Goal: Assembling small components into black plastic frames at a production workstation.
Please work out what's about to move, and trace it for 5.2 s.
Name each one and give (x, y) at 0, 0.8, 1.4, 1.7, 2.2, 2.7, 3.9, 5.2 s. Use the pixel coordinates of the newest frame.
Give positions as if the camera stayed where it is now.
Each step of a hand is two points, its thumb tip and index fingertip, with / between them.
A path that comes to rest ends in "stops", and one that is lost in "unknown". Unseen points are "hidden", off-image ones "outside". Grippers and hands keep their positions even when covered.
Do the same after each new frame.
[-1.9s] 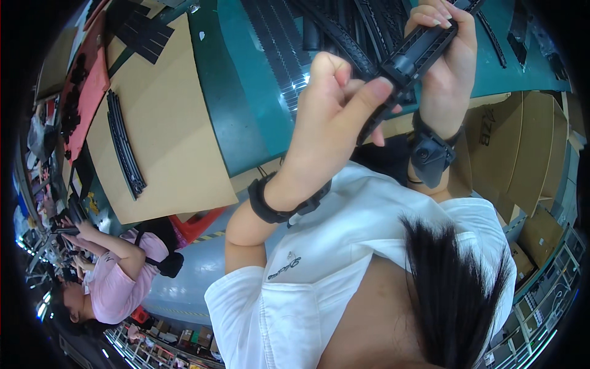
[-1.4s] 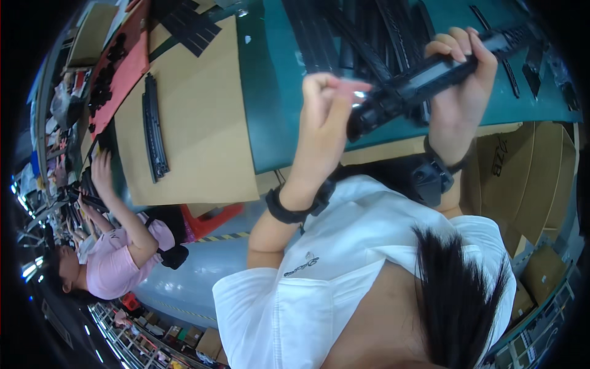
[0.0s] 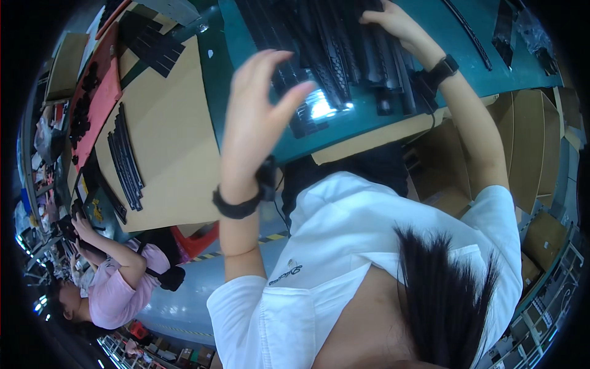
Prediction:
bunch of long black plastic frames: (373, 46) (359, 57) (354, 54) (362, 57) (342, 70) (336, 76) (388, 108) (397, 91)
left hand: (307, 88)/(280, 56) (351, 61)/(347, 57) (368, 91)/(349, 82) (367, 100)/(349, 85) (292, 76)/(334, 88) (339, 87)/(353, 96) (382, 130)/(393, 159) (357, 103)/(358, 100)
right hand: (359, 21)/(349, 9) outside outside outside (391, 39)/(365, 28) (389, 49)/(394, 24) (400, 64)/(405, 62) (432, 37)/(417, 33)

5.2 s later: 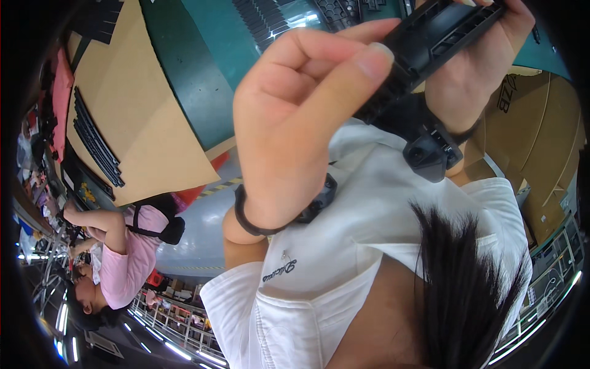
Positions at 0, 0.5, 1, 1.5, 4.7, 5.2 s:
bunch of long black plastic frames: (442, 35) (443, 35) (455, 37) (439, 34) (463, 28) (471, 32)
left hand: (371, 47)/(372, 39) (317, 54)/(334, 43) (287, 53)/(298, 42) (316, 47)/(286, 35) (393, 45)/(361, 21) (238, 4)/outside

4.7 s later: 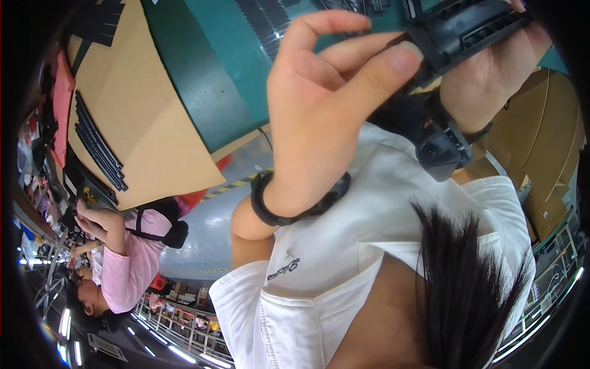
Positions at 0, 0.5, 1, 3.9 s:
left hand: (403, 50)/(369, 26) (242, 8)/outside (264, 17)/(267, 7) (351, 97)/(389, 77)

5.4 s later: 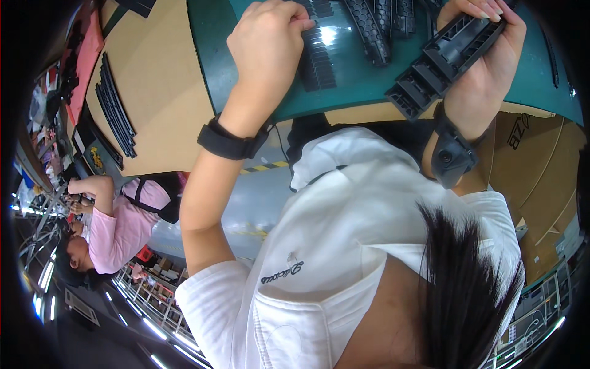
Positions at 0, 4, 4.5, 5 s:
bunch of long black plastic frames: (461, 44) (461, 62) (458, 62) hidden
left hand: (300, 26)/(292, 23) (363, 116)/(382, 92) (361, 111)/(377, 90) (355, 115)/(347, 42)

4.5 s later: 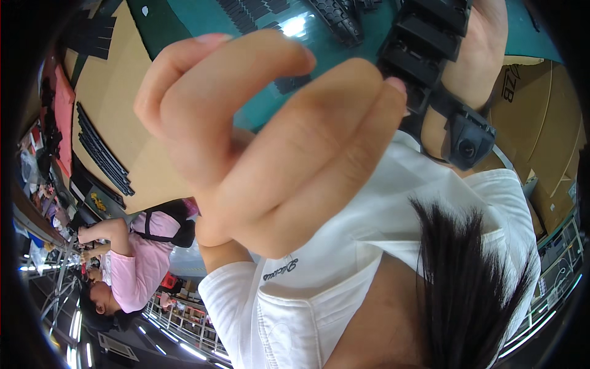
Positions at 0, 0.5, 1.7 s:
bunch of long black plastic frames: (433, 20) hidden (98, 137)
left hand: (338, 100)/(348, 73) (327, 109)/(296, 28) (109, 145)/(95, 153)

